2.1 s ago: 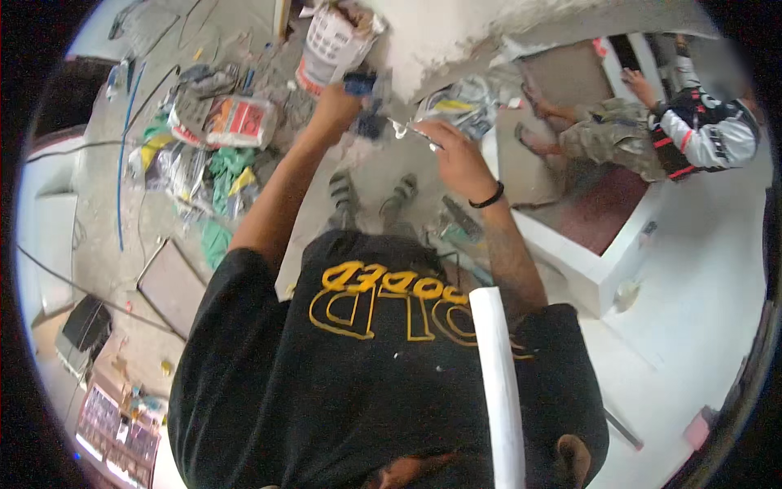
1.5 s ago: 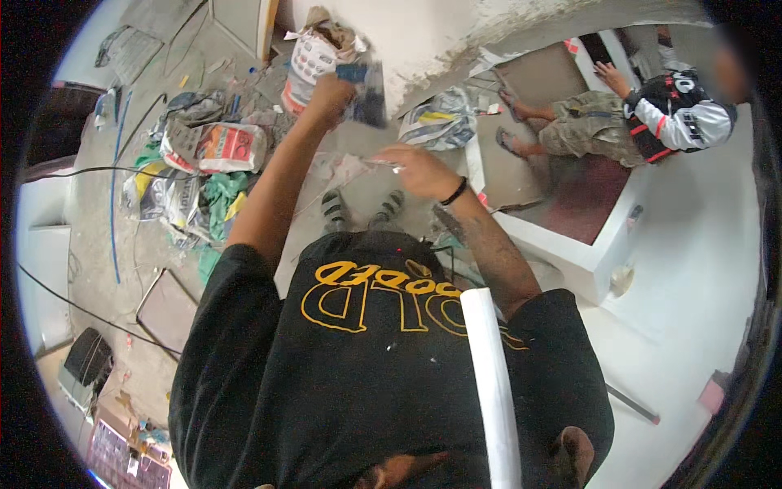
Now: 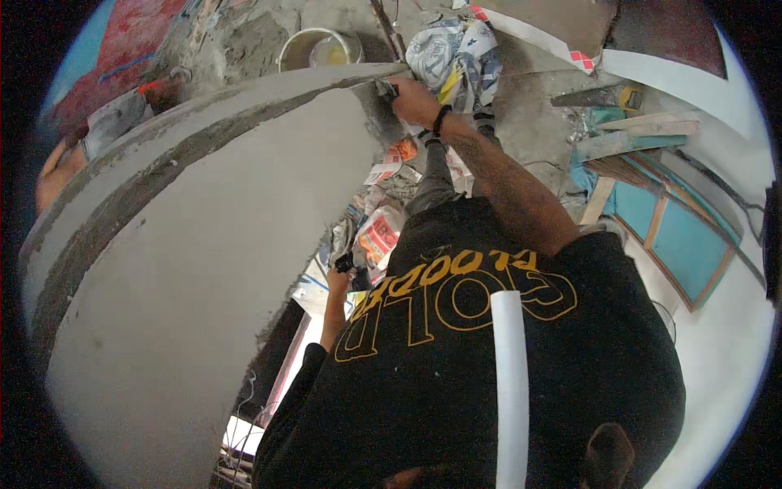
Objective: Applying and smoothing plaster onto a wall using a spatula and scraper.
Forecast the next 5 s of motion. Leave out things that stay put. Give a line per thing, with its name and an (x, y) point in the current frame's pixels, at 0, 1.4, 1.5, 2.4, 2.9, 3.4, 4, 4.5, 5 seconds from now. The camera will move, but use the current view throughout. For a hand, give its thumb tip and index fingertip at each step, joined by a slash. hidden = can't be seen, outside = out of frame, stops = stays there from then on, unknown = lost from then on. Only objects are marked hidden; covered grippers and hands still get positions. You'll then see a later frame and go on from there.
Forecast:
steel scraper with dark blue grip: (346, 263) (366, 262) (366, 262) (371, 259) stops
wide plaster-smeared steel scraper: (386, 90) (390, 77) (387, 78) (347, 98) (385, 88) (359, 105) (404, 82) (366, 100) (399, 86)
left hand: (350, 275)/(350, 269) (363, 266)/(364, 263) (364, 267)/(365, 264) (363, 292)/(363, 288) (365, 265)/(364, 261) (368, 262)/(367, 259) (367, 260)/(367, 259) stops
right hand: (397, 103)/(386, 87) (403, 88)/(398, 77) (399, 90)/(394, 79) (375, 130)/(357, 99) (396, 100)/(390, 83) (374, 129)/(361, 98) (411, 93)/(412, 86) (378, 135)/(366, 105) (405, 98)/(403, 92)

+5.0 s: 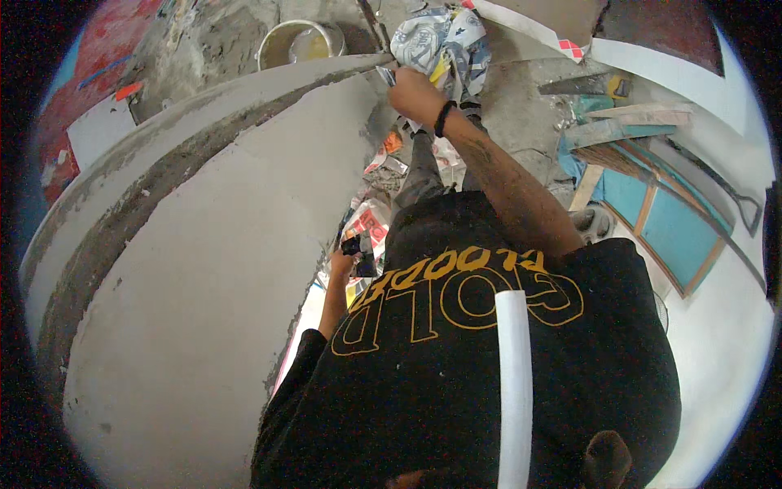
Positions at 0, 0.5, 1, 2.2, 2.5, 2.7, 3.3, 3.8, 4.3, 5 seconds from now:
steel scraper with dark blue grip: (359, 253) (362, 252) (371, 277) (423, 282) (428, 288) stops
wide plaster-smeared steel scraper: (387, 78) (342, 112) (377, 49) (356, 55) (356, 75) (352, 82) (352, 64) (347, 70) (370, 71) (360, 93)
left hand: (358, 253)/(355, 252) (358, 258)/(359, 256) (372, 286)/(374, 284) (420, 290)/(421, 285) (427, 297)/(427, 290) (428, 295)/(429, 290) (425, 296)/(426, 291) (430, 297)/(431, 295) (429, 293)/(430, 290) (424, 297)/(424, 289)
right hand: (393, 91)/(391, 85) (368, 148)/(352, 117) (398, 46)/(366, 48) (387, 44)/(348, 54) (379, 67)/(336, 72) (386, 74)/(336, 81) (384, 51)/(340, 61) (372, 56)/(338, 73) (402, 66)/(360, 73) (391, 104)/(352, 84)

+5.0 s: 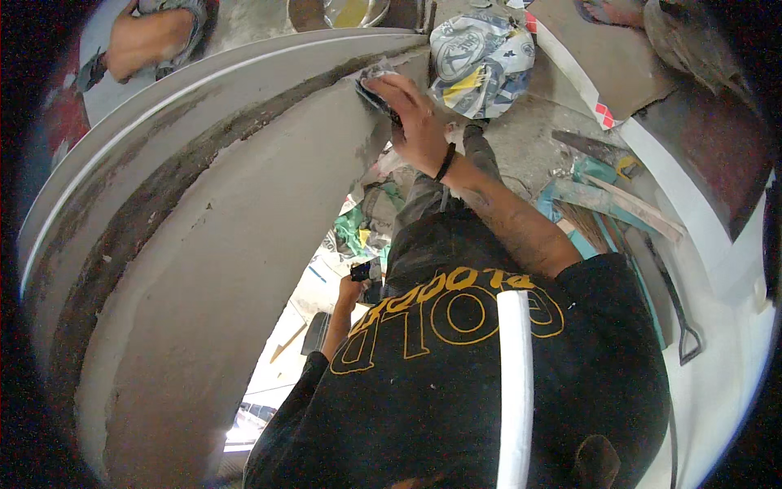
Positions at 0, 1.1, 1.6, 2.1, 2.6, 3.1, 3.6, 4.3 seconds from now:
wide plaster-smeared steel scraper: (376, 98) (389, 70) (429, 67) (376, 71) (387, 55) (395, 56) (368, 76) (396, 90)
right hand: (403, 119)/(372, 87) (427, 75)/(375, 67) (461, 76)/(418, 64) (396, 76)/(361, 69) (432, 58)/(378, 52) (431, 57)/(375, 56) (412, 69)/(351, 73) (426, 75)/(370, 81)

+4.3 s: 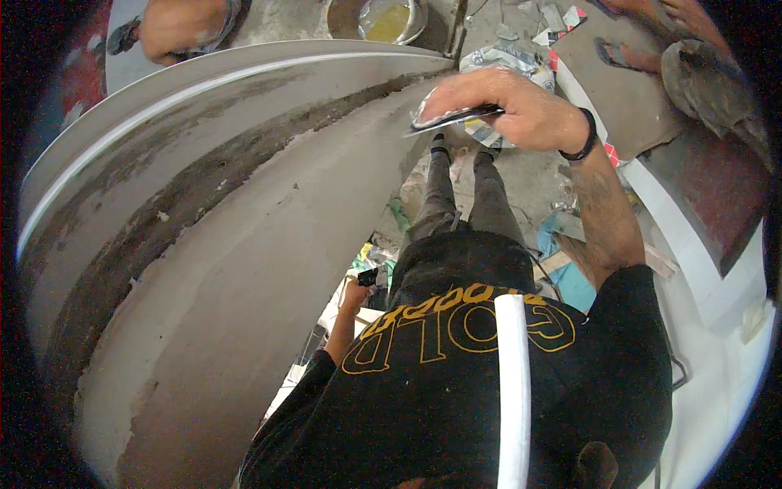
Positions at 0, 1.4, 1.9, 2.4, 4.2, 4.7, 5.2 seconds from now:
steel scraper with dark blue grip: (373, 285) (370, 279) (386, 220) (436, 325) (411, 342) (381, 318) (339, 280)
wide plaster-smeared steel scraper: (452, 120) (483, 91) (538, 231) (476, 391) (467, 384) (410, 346) (413, 344)
left hand: (373, 287)/(370, 287) (364, 285)/(368, 278) (384, 228)/(379, 217) (424, 331)/(437, 316) (403, 342)/(404, 338) (375, 318)/(374, 313) (342, 287)/(339, 281)
right hand: (479, 111)/(432, 107) (512, 108)/(477, 82) (543, 249)/(543, 236) (472, 393)/(482, 391) (483, 383)/(456, 389) (437, 352)/(400, 347) (437, 347)/(407, 345)

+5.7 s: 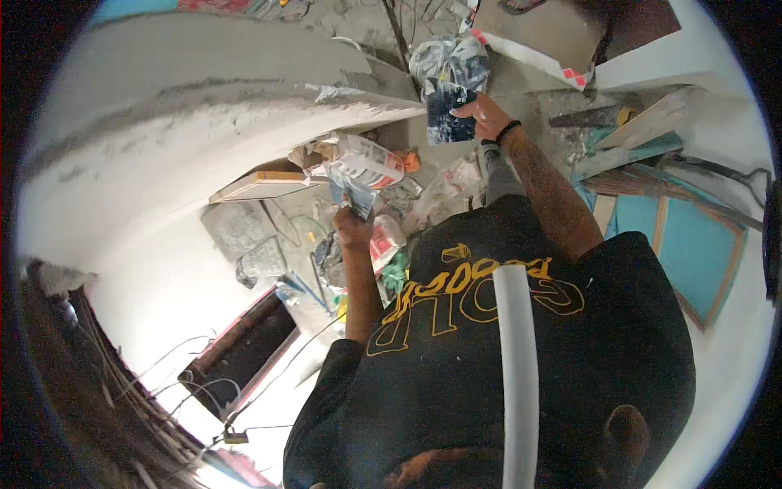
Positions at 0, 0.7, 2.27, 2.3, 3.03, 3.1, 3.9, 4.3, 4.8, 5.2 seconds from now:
steel scraper with dark blue grip: (353, 196) (354, 250) (318, 215) (318, 215) (328, 208) (327, 209) (325, 207) (332, 208) (403, 129) (483, 130)
wide plaster-smeared steel scraper: (450, 115) (391, 85) (376, 78) (375, 77) (366, 83) (379, 79) (382, 69) (357, 93) (469, 90) (537, 153)
left hand: (360, 211)/(354, 196) (354, 257)/(347, 256) (313, 222)/(310, 221) (314, 221)/(311, 219) (325, 209)/(323, 208) (322, 213)/(319, 210) (322, 210)/(318, 209) (334, 205)/(329, 205) (392, 143)/(397, 125) (477, 147)/(478, 127)
right hand: (466, 116)/(450, 107) (395, 93)/(392, 92) (385, 86)/(379, 74) (384, 87)/(378, 74) (368, 94)/(361, 68) (377, 94)/(375, 71) (389, 87)/(385, 72) (372, 112)/(364, 87) (486, 114)/(474, 78) (548, 176)/(530, 145)

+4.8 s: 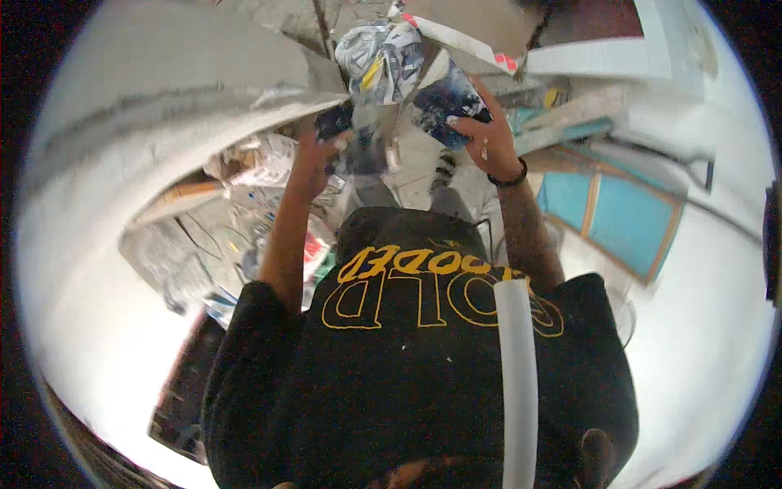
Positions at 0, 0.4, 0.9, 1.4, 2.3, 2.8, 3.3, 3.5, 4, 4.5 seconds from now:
steel scraper with dark blue grip: (352, 137) (457, 145) (373, 186) (291, 234) (273, 311) (266, 324) (256, 320) (258, 319) (260, 320) (259, 336)
wide plaster-smeared steel scraper: (448, 103) (502, 162) (391, 209) (300, 225) (305, 281) (265, 340) (264, 339) (266, 342) (255, 315) (250, 290)
left hand: (340, 154)/(345, 133) (448, 163)/(453, 142) (393, 192)/(376, 168) (308, 246)/(287, 229) (272, 323)/(256, 302) (275, 318)/(266, 313) (272, 325)/(262, 319) (272, 323)/(268, 317) (272, 320)/(255, 313) (268, 343)/(258, 337)
right hand: (466, 131)/(456, 90) (510, 182)/(497, 155) (405, 221)/(393, 189) (320, 230)/(291, 213) (307, 274)/(283, 271) (277, 335)/(254, 336) (278, 333)/(259, 334) (283, 338)/(266, 339) (265, 312)/(248, 309) (259, 289)/(239, 286)

